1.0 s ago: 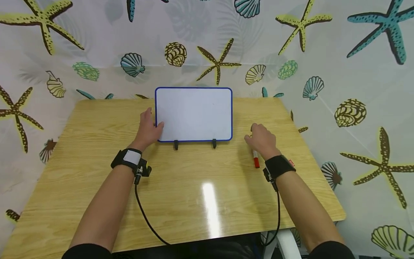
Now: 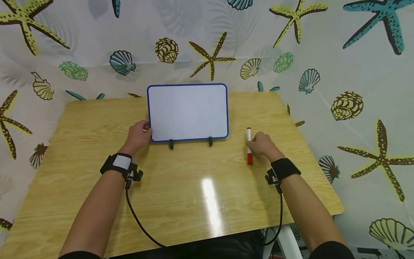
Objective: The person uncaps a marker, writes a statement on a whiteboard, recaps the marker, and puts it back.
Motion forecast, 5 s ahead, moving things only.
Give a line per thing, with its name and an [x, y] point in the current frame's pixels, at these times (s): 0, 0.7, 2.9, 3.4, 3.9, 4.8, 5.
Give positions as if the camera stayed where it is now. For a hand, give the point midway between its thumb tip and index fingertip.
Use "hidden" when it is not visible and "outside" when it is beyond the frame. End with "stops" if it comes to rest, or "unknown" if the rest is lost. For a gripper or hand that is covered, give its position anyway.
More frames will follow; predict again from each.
white marker with red end: [249, 145] [232, 126] hidden [291, 123] [270, 128] [213, 136] [211, 135]
red marker cap: [250, 159] [211, 135] hidden [122, 159] [120, 144] [125, 138] [125, 138]
left hand: [155, 126] [165, 123] unknown
right hand: [249, 146] [228, 127] unknown

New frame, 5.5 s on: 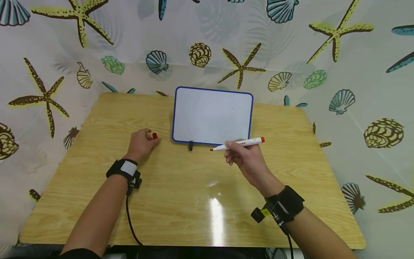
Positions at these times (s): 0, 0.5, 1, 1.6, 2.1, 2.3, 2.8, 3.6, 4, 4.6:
white marker with red end: [238, 144] [237, 144] [233, 151] [231, 151] [214, 153] [216, 162] [225, 153] [236, 157] [241, 153] [248, 141]
left hand: [159, 135] [182, 137] [221, 155] [218, 155] [206, 156] [208, 161] [212, 156] [221, 159] [206, 144] [174, 116]
right hand: [226, 144] [224, 145] [221, 150] [218, 151] [232, 145] [225, 157] [226, 153] [220, 153] [225, 152] [232, 140]

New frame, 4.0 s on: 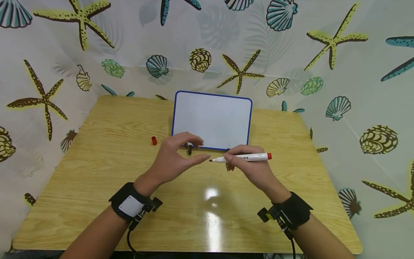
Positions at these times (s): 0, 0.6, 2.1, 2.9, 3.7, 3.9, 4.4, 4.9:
white marker with red end: [241, 158] [248, 145] [242, 140] [214, 119] [193, 112] [191, 113] [188, 114] [187, 115]
left hand: [206, 149] [174, 119] [177, 120] stops
right hand: [226, 156] [232, 144] [228, 139] [202, 117] [183, 111] [182, 112] [179, 113] [178, 114]

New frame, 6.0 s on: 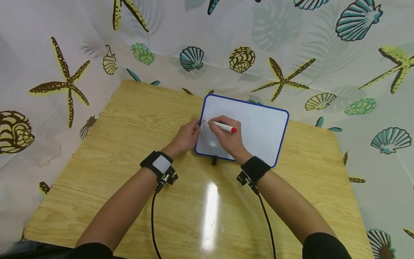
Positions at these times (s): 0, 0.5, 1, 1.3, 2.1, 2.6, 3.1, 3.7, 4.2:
white marker with red end: [221, 126] [220, 125] [222, 125] [226, 126] [230, 124] [230, 123] [229, 125] [228, 131] [228, 131]
right hand: [211, 123] [210, 123] [213, 123] [216, 123] [220, 121] [220, 120] [219, 122] [217, 128] [218, 128]

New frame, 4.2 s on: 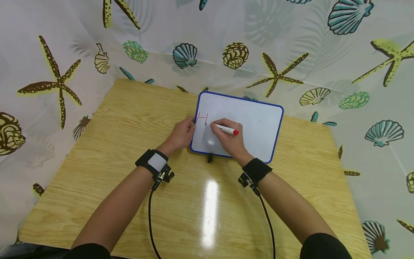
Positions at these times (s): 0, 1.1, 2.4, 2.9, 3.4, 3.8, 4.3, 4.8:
white marker with red end: [223, 128] [223, 128] [227, 125] [229, 125] [231, 125] stops
right hand: [213, 125] [214, 124] [217, 121] [219, 122] [221, 122] stops

